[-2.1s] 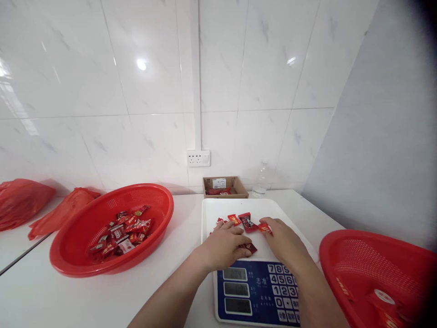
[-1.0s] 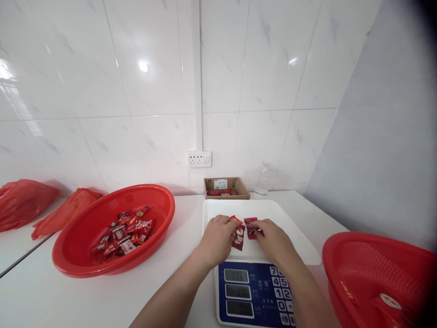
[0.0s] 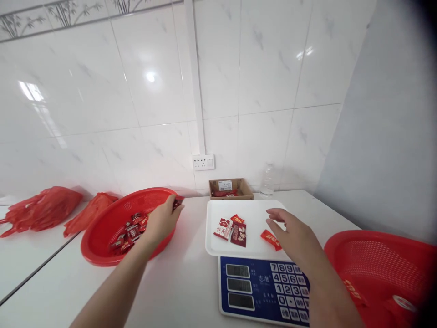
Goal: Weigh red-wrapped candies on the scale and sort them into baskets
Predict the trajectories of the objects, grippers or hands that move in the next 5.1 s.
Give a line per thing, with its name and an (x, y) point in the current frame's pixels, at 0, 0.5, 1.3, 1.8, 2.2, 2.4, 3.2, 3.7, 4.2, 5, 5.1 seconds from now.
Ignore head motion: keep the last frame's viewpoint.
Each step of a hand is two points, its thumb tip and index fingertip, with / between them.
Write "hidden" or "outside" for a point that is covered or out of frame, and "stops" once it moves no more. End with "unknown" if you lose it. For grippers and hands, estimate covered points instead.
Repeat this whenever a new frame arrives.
red and white candy packet: (223, 229) (223, 229) (234, 221) (175, 199) hidden hidden hidden hidden hidden hidden hidden
small red and yellow candy: (238, 220) (238, 220) (238, 220) (238, 220) (238, 220) (247, 219) (173, 205) hidden hidden hidden hidden
maroon packet with white label: (239, 234) (239, 234) (239, 234) (239, 234) (239, 234) (239, 234) (239, 234) (253, 236) (231, 228) hidden hidden
bright red candy with gold lettering: (270, 240) (269, 236) (260, 227) (262, 226) (263, 225) (265, 225) (261, 226) (264, 225) (238, 227) hidden hidden
left hand: (180, 205)/(178, 205) (194, 220)/(192, 210) (241, 229)/(240, 216) (175, 202)/(179, 196) (235, 217)/(233, 210) (255, 221)/(248, 212) (179, 205)/(177, 204) (262, 239)/(252, 229) (243, 216)/(239, 220) unknown
right hand: (271, 218)/(266, 212) (272, 238)/(261, 227) (259, 230)/(254, 224) (262, 229)/(257, 220) (264, 227)/(258, 218) (264, 227)/(259, 217) (261, 227)/(256, 217) (263, 226)/(258, 216) (240, 228)/(238, 208) (253, 266)/(243, 238) (282, 303)/(268, 270)

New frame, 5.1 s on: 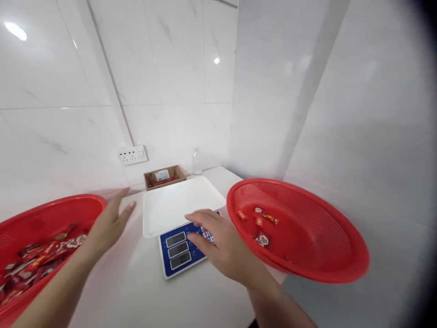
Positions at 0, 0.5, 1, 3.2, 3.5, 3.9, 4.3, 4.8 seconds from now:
red perforated plastic basket: (294, 228) (285, 229) (287, 213) (216, 189) stops
maroon packet with white label: (262, 240) (262, 240) (262, 240) (175, 215) (166, 208) (154, 195) (159, 190) (162, 191)
left hand: (132, 204)/(128, 190) (180, 210)/(178, 194) (168, 208)/(166, 193) (176, 227)/(184, 221) (164, 211)/(171, 202) (150, 202)/(152, 193) (157, 184)/(161, 196) (159, 187)/(163, 200)
right hand: (192, 236)/(183, 220) (287, 266)/(281, 285) (313, 242)/(318, 242) unknown

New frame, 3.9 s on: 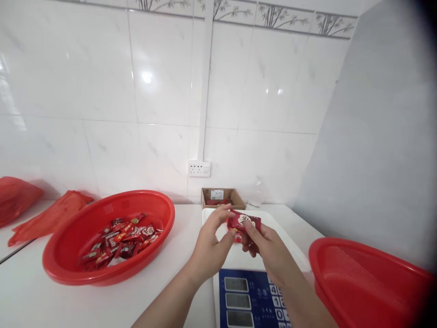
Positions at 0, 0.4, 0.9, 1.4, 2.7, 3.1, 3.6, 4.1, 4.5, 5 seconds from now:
left hand: (233, 227)/(237, 218) (242, 209)/(242, 224) (241, 212)/(241, 229) (237, 208)/(238, 228) (239, 211)/(236, 221) (247, 215)/(243, 220) (251, 219)/(243, 227) (247, 217)/(245, 223) stops
right hand: (244, 218)/(242, 236) (244, 212)/(240, 233) (241, 214)/(241, 237) (249, 212)/(248, 231) (252, 215)/(248, 225) (255, 212)/(251, 220) (253, 213)/(251, 220) (250, 214)/(248, 222) (247, 219)/(245, 220) (247, 220)/(245, 223)

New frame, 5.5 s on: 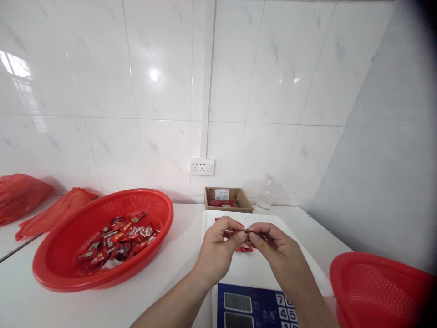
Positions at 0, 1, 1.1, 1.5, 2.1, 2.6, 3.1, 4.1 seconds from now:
maroon packet with white label: (247, 238) (252, 241) (253, 243) (254, 246) (250, 246) (251, 236) (257, 239) (222, 212)
left hand: (249, 231)/(244, 233) (249, 227)/(242, 240) (252, 229)/(241, 247) (252, 234)/(240, 254) (250, 228)/(249, 248) (256, 235)/(254, 254) (247, 229)/(253, 261) (219, 210)/(210, 200)
right hand: (249, 231)/(248, 232) (256, 228)/(257, 246) (255, 229)/(259, 249) (256, 231)/(262, 252) (253, 232)/(261, 258) (255, 231)/(257, 253) (256, 232)/(252, 261) (245, 253)/(236, 241)

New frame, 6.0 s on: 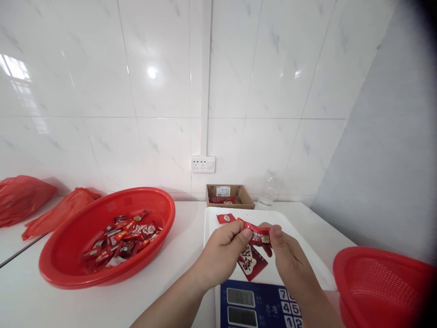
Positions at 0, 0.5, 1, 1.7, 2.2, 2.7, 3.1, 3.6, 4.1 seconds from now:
maroon packet with white label: (251, 261) (250, 258) (233, 235) (233, 219) (247, 244) (249, 253) (242, 251) (244, 251) (239, 247)
bright red candy with gold lettering: hidden hidden hidden hidden (255, 228) (256, 237) (256, 237) (261, 238) (265, 248)
left hand: (252, 227)/(250, 245) (251, 224)/(252, 241) (234, 214)/(233, 221) (231, 212)/(232, 212) (250, 227)/(251, 234) (257, 231)/(257, 241) (252, 228)/(252, 237) (249, 225)/(251, 241) (266, 249)/(254, 258)
right hand: (266, 223)/(265, 250) (259, 222)/(259, 245) (256, 222)/(264, 245) (258, 234)/(249, 229) (259, 223)/(252, 219) (254, 227)/(268, 252) (245, 233)/(252, 248) (247, 230)/(254, 252) (247, 237)/(259, 262)

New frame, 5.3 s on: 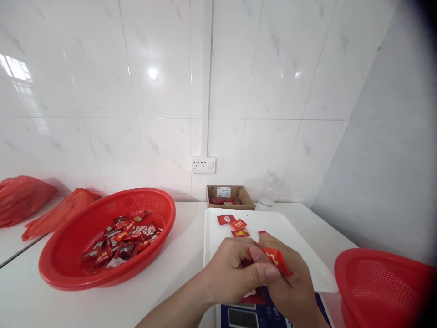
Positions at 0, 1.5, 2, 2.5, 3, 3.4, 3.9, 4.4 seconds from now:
maroon packet with white label: (254, 293) (248, 276) (250, 271) (245, 273) (250, 267) (252, 276) (254, 279) (253, 282)
bright red candy with gold lettering: (272, 260) (267, 242) (271, 245) (256, 241) (256, 230) (261, 235) (267, 236) (268, 240)
left hand: (281, 270)/(275, 285) (252, 229)/(256, 261) (255, 229)/(257, 253) (251, 226)/(252, 250) (252, 228)/(247, 251) (249, 227)/(256, 255) (261, 238)/(258, 259) (259, 239)/(254, 259)
right hand: (254, 247)/(269, 274) (252, 237)/(257, 257) (251, 236)/(256, 257) (253, 244)/(247, 233) (251, 234)/(250, 244) (252, 240)/(250, 254) (259, 234)/(259, 256) (250, 241)/(257, 262)

